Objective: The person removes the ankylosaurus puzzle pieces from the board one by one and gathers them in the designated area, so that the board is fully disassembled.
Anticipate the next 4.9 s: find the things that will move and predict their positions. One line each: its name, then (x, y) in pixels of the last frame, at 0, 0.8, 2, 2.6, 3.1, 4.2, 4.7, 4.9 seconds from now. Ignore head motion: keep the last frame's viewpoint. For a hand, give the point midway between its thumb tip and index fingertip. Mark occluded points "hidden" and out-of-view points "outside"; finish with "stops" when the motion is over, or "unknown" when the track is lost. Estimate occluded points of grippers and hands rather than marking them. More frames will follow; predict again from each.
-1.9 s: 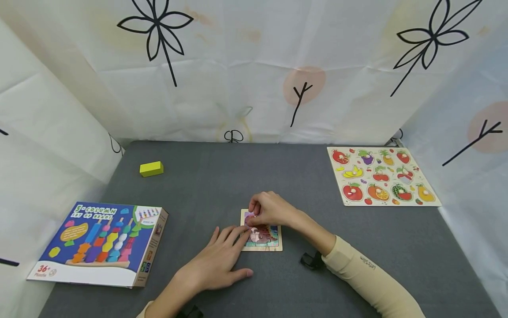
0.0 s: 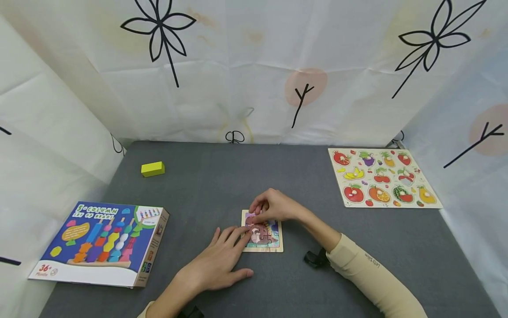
pink and red corner puzzle piece: (250, 217) (250, 218) (250, 218) (251, 217) (252, 217) (284, 207) (292, 208) (291, 208)
right hand: (250, 219) (248, 220) (250, 221) (250, 218) (250, 218) (284, 207) (292, 207) (292, 207)

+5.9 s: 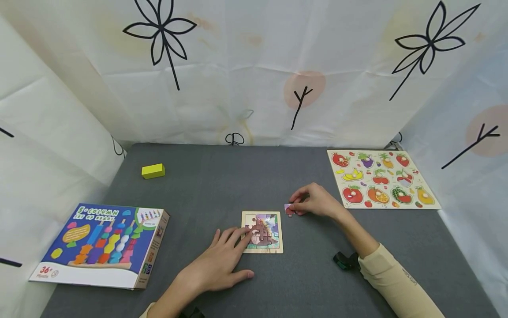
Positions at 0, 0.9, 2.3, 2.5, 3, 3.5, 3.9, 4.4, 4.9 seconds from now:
purple and red edge puzzle piece: (262, 219) (262, 219) (260, 219) (260, 218) (261, 217) (259, 220) (266, 215) (288, 213) (306, 207)
right hand: (291, 208) (279, 211) (254, 222) (254, 222) (254, 222) (256, 221) (263, 217) (286, 214) (305, 207)

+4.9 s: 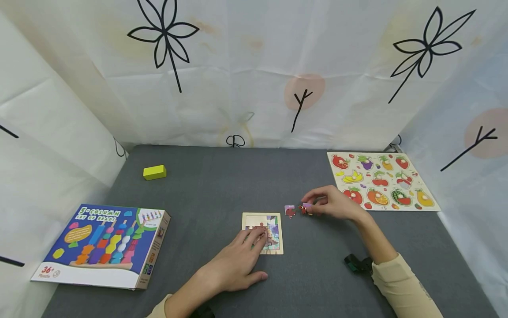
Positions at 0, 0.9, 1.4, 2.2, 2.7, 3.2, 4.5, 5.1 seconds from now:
right hand: (305, 209) (308, 210) (308, 209) (300, 210) (285, 214) (270, 222) stops

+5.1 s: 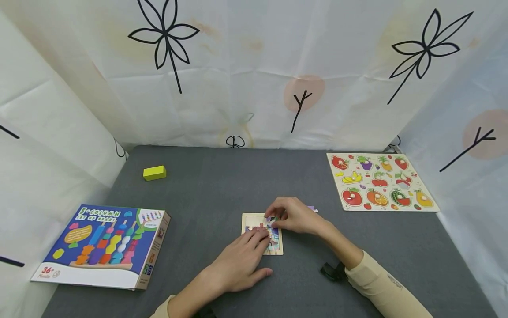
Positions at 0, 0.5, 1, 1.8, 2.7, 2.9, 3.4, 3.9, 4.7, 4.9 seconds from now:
purple and white corner puzzle piece: (271, 220) (278, 220) (304, 218) (330, 211) stops
right hand: (268, 224) (275, 223) (302, 219) (330, 212) (330, 211) (328, 211) (330, 210) (318, 213) (280, 221) (270, 225)

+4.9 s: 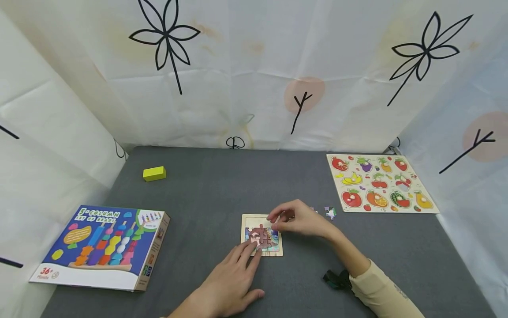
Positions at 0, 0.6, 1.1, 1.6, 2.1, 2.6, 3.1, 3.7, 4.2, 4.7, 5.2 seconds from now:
blue and red edge puzzle piece: (250, 233) (250, 233) (249, 234) (249, 234) (254, 233) (275, 232) (290, 231) stops
right hand: (270, 226) (249, 233) (248, 235) (248, 234) (254, 233) (274, 230) (288, 230) (291, 234) (289, 234) (292, 231) (285, 225)

